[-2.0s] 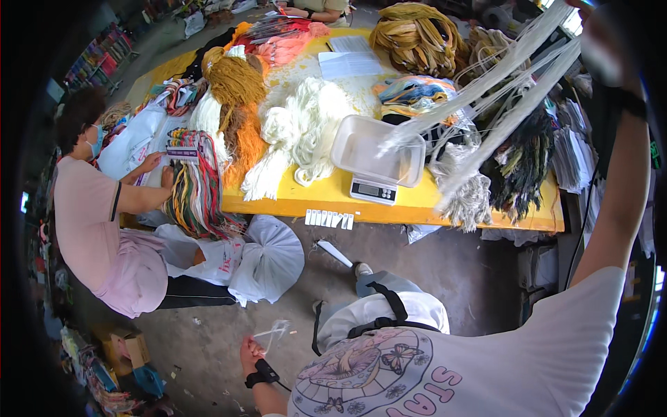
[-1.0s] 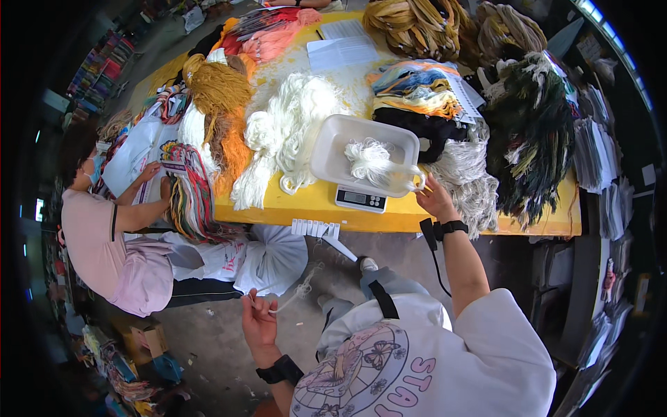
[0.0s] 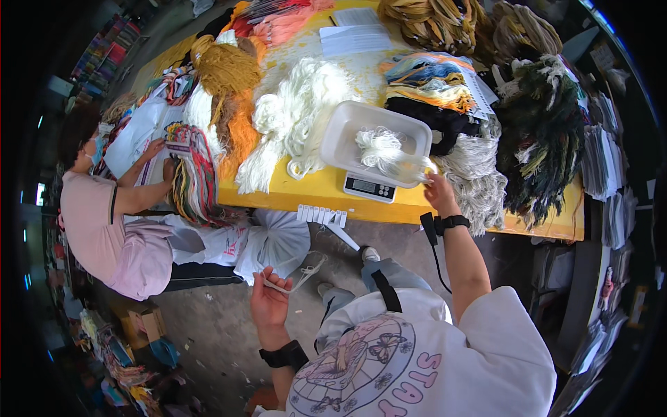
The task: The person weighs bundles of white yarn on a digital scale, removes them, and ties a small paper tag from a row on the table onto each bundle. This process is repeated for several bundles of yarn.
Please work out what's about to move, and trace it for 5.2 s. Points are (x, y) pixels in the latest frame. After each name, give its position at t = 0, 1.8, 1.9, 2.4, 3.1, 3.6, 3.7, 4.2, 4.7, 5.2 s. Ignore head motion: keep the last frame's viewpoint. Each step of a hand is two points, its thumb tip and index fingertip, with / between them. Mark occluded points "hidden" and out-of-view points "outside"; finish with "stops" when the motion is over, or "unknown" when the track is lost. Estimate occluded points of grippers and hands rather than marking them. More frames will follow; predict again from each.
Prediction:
white yarn bundle: (386, 152) hidden hidden (408, 38) (387, 158) (387, 157) (387, 157) (389, 157) (276, 320) (283, 294)
thin bunch of white yarn strands: (297, 281) (300, 334) (307, 344) (310, 348) (268, 313) hidden hidden hidden (257, 314) (226, 324)
left hand: (253, 275)/(269, 271) (290, 358)/(295, 360) (294, 374)/(298, 375) (284, 364)/(285, 363) (257, 325)/(263, 324) (251, 311)/(258, 309) (251, 311)/(258, 309) (251, 312)/(258, 311) (262, 318)/(275, 318) (279, 293)/(283, 294)

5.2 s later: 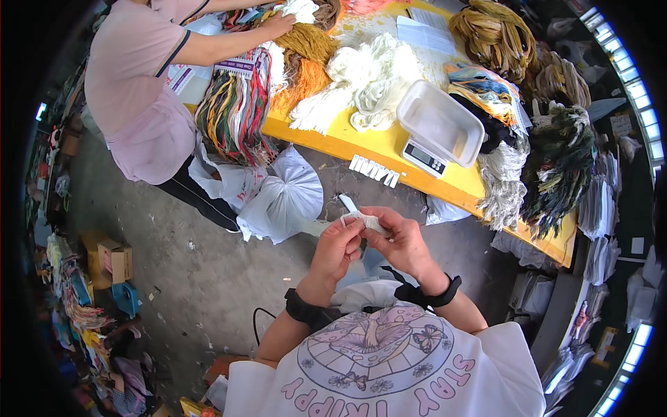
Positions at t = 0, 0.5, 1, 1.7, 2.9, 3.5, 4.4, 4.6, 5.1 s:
white yarn bundle: (361, 223) (351, 212) (286, 246) (308, 248) (299, 235) (323, 172) (323, 107) stops
thin bunch of white yarn strands: (291, 243) (243, 249) (195, 253) hidden hidden hidden hidden hidden (476, 61)
small white paper tag: (395, 180) (395, 180) (403, 183) (339, 256) (284, 233) hidden hidden hidden hidden
left hand: (357, 221)/(359, 223) (272, 218)/(280, 215) (142, 309)/(149, 306) (330, 242)/(343, 234) (287, 233)/(289, 235) (262, 265)/(264, 264) (278, 282)/(284, 278) (289, 248)/(293, 226) (286, 254)/(302, 239)
right hand: (371, 232)/(366, 212) (382, 202)/(380, 195) (399, 187)/(401, 189) (352, 254)/(346, 253) (296, 243)/(290, 235) (353, 118)/(342, 117) (349, 164)/(350, 156) (305, 264)/(305, 254) unknown

